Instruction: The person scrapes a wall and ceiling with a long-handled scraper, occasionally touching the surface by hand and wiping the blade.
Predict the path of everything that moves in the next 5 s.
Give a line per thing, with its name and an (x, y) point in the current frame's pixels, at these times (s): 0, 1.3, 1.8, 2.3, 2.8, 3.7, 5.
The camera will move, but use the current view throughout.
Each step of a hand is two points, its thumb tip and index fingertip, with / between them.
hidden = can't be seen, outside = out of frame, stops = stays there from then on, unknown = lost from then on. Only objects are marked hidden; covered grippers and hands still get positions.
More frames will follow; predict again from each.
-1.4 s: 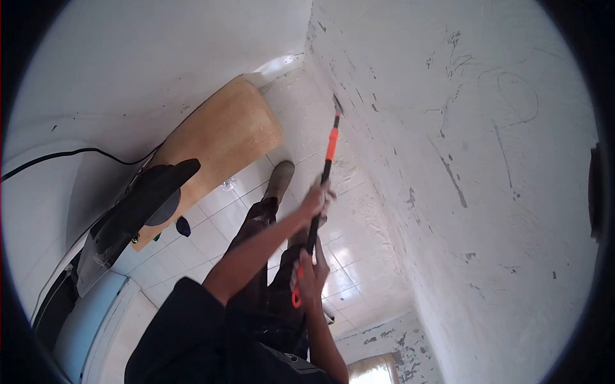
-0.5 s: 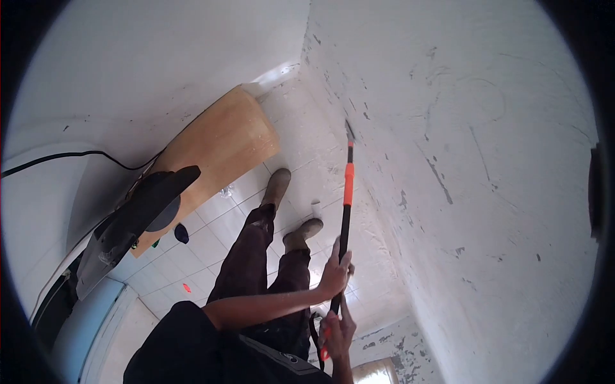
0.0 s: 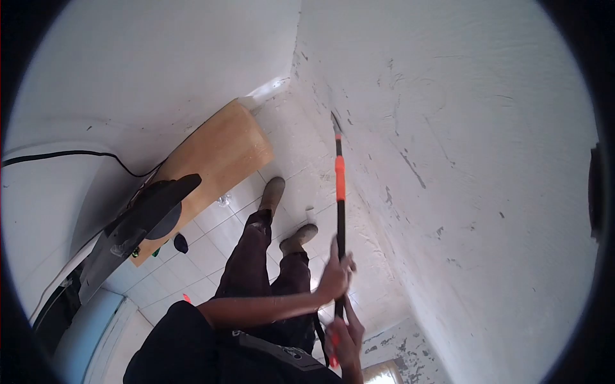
long-handled orange and black scraper: (341, 213) (367, 302) (386, 330) (393, 329) (401, 335) (399, 331) (418, 349)
left hand: (352, 255)/(337, 236) (370, 245)/(376, 241) (399, 283)/(397, 284) (405, 280)/(404, 278) (414, 304)/(413, 299) (419, 315)/(417, 303) (428, 356)/(439, 335)
right hand: (337, 319)/(345, 297) outside/(355, 367) outside/(371, 378) outside/(383, 381) outside/(382, 383) outside/(377, 370) outside/(383, 367)

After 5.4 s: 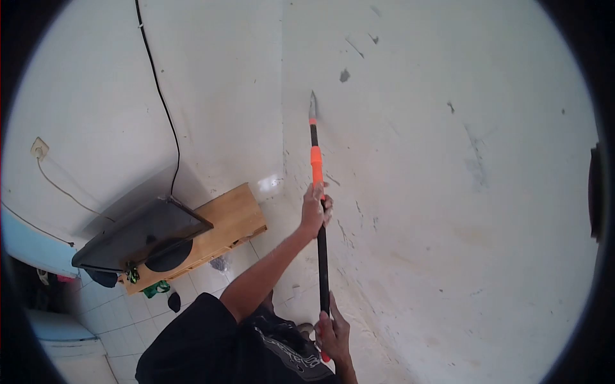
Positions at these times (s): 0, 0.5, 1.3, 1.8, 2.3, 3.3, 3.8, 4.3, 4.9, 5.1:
long-handled orange and black scraper: (320, 211) (327, 215) (323, 202) (316, 171) (328, 199) (317, 207) (315, 207) (310, 201) (287, 144) (288, 147)
left hand: (318, 180)/(328, 186) (326, 189)/(334, 193) (320, 182)/(328, 186) (315, 150)/(321, 156) (330, 178)/(335, 183) (314, 180)/(327, 183) (319, 179)/(324, 180) (312, 175)/(315, 186) (291, 124)/(295, 131) (291, 123)/(297, 132)
right hand: (323, 313)/(332, 294) (331, 319)/(337, 303) (329, 305)/(321, 303) (329, 276)/(321, 284) (332, 310)/(324, 322) (310, 317)/(302, 323) (312, 310)/(303, 304) (296, 304)/(305, 295) (285, 248)/(296, 237) (284, 247)/(295, 235)

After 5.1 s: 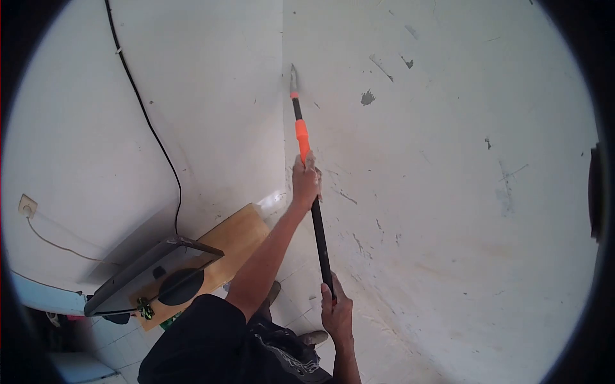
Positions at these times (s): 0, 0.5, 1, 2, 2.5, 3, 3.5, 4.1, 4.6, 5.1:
long-handled orange and black scraper: (311, 180) (332, 214) (311, 176) (319, 191) (348, 259) (355, 261) (347, 251) (308, 200) (347, 252) (305, 189)
left hand: (310, 152)/(315, 160) (333, 189)/(335, 197) (313, 147)/(314, 157) (319, 164)/(319, 174) (353, 243)/(351, 247) (358, 238)/(359, 243) (348, 227)/(349, 234) (307, 176)/(310, 185) (350, 231)/(351, 235) (305, 163)/(307, 173)
right hand: (324, 286)/(331, 271) (337, 320)/(344, 306) (329, 280)/(333, 270) (333, 287)/(336, 299) (346, 340)/(345, 348) (361, 334)/(361, 344) (354, 334)/(354, 345) (320, 284)/(324, 300) (345, 338)/(344, 349) (320, 274)/(323, 290)

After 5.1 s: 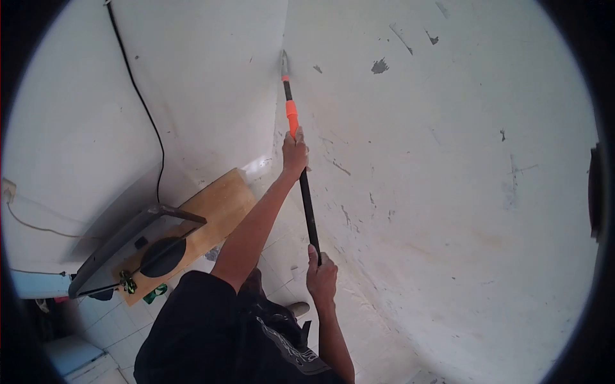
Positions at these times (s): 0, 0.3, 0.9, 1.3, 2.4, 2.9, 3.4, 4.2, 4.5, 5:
long-handled orange and black scraper: (300, 156) (325, 217) (297, 173) (323, 220) (336, 244) (330, 226) (320, 213) (315, 200) (352, 242) (310, 155)
left hand: (301, 128)/(302, 139) (327, 192)/(327, 200) (297, 154)/(299, 162) (324, 197)/(324, 206) (335, 218)/(337, 225) (333, 206)/(334, 213) (319, 192)/(320, 199) (311, 171)/(313, 180) (358, 220)/(357, 224) (311, 122)/(310, 131)
right hand: (312, 248)/(314, 264) (329, 299)/(329, 311) (313, 245)/(317, 263) (333, 294)/(334, 310) (339, 312)/(341, 322) (334, 303)/(337, 313) (332, 287)/(334, 303) (331, 266)/(334, 285) (346, 330)/(342, 341) (322, 259)/(323, 274)

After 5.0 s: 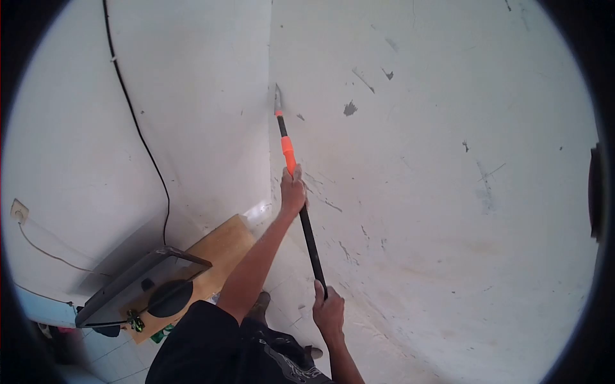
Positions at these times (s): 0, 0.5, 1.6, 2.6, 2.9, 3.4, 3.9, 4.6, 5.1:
long-handled orange and black scraper: (299, 196) (360, 276) (378, 301) (380, 314) (363, 324) (357, 329) (348, 328) (359, 294) (394, 299)
left hand: (298, 167)/(298, 175) (370, 261)/(362, 261) (392, 299)/(390, 304) (374, 210)/(361, 174) (367, 206)/(363, 203) (349, 200)/(346, 205) (333, 197)/(329, 200) (328, 230)/(323, 223) (392, 261)/(399, 262)
right hand: (318, 288)/(321, 303) (360, 354)/(357, 365) (377, 366)/(381, 371) (375, 353)/(368, 364) (365, 362)/(362, 373) (364, 365)/(360, 375) (355, 365)/(348, 377) (359, 343)/(366, 341) (393, 359)/(395, 346)

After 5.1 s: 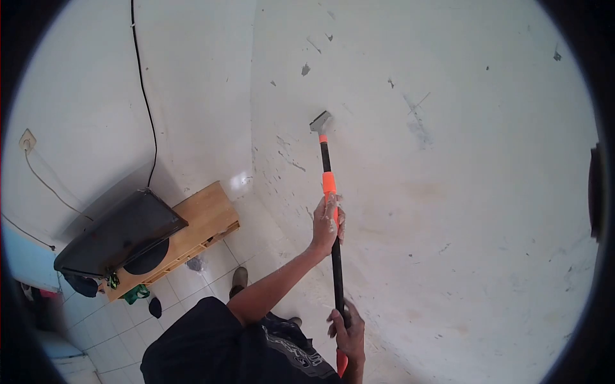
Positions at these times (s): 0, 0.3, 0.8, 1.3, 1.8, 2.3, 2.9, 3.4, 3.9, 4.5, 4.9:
long-handled orange and black scraper: (334, 238) (324, 234) (337, 236) (316, 211) (319, 220) (298, 180) (320, 212) (289, 183) (302, 198) (284, 163) (296, 194)
left hand: (330, 194)/(342, 201) (311, 194)/(329, 205) (326, 190)/(341, 203) (311, 172)/(321, 184) (317, 179)/(324, 192) (294, 139)/(301, 151) (318, 173)/(323, 185) (289, 138)/(293, 152) (301, 159)/(305, 172) (283, 121)/(289, 135) (295, 151)/(298, 161)
right hand: (335, 311)/(339, 299) (332, 334)/(339, 326) (351, 347)/(349, 331) (326, 314)/(328, 302) (322, 321)/(319, 319) (307, 282)/(306, 289) (318, 316)/(313, 325) (283, 290)/(284, 296) (300, 296)/(302, 296) (284, 268)/(283, 281) (285, 297)/(294, 292)

